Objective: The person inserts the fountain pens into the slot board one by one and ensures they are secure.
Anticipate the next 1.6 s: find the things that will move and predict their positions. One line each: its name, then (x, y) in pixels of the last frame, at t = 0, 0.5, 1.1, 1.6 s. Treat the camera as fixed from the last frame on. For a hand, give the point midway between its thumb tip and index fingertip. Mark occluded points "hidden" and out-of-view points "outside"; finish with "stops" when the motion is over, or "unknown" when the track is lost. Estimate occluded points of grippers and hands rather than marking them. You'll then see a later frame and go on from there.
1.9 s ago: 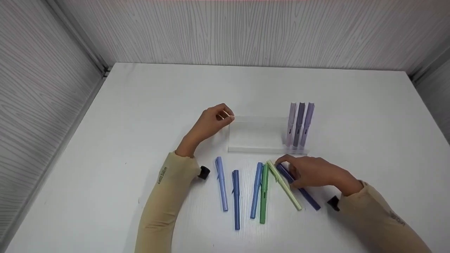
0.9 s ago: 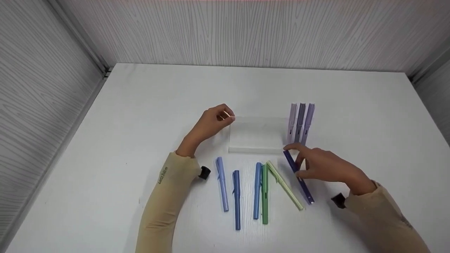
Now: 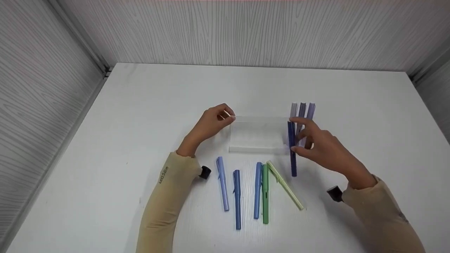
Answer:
navy blue fountain pen: (292, 149) (290, 136) (286, 128) (287, 125)
right hand: (288, 132) (288, 120) (287, 113) (286, 112)

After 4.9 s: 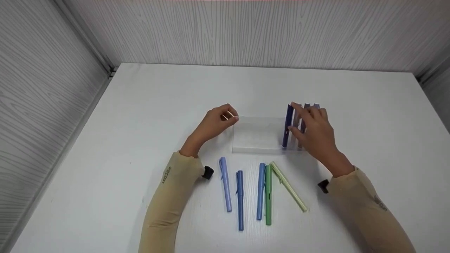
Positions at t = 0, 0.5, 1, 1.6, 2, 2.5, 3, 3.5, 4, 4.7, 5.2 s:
pale lime fountain pen: (288, 186) (288, 186) (288, 186) (288, 186) (288, 186) (288, 186) (289, 187) (291, 177) (288, 159) (288, 132) (285, 128)
right hand: (288, 113) (290, 113) (286, 126) (278, 150) (274, 162) (271, 172) (272, 173) (279, 161) (280, 141) (287, 116) (285, 113)

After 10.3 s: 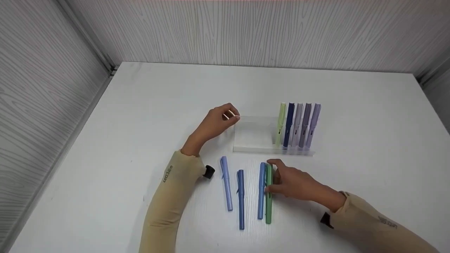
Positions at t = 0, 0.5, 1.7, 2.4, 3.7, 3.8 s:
green fountain pen: (269, 194) (271, 195) (280, 176) (281, 148) (277, 128) (277, 128)
right hand: (262, 173) (262, 173) (274, 155) (281, 129) (277, 115) (277, 115)

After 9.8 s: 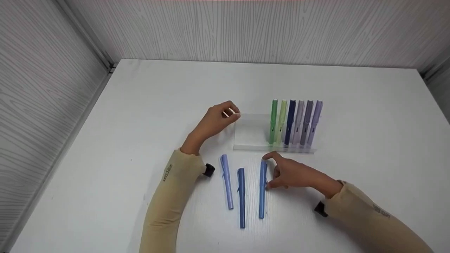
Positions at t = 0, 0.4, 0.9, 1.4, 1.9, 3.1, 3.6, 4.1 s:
medium blue fountain pen: (262, 189) (262, 190) (263, 188) (269, 181) (271, 172) (277, 134) (276, 123) (272, 122)
right hand: (262, 170) (262, 170) (263, 169) (264, 160) (268, 150) (282, 118) (281, 110) (274, 109)

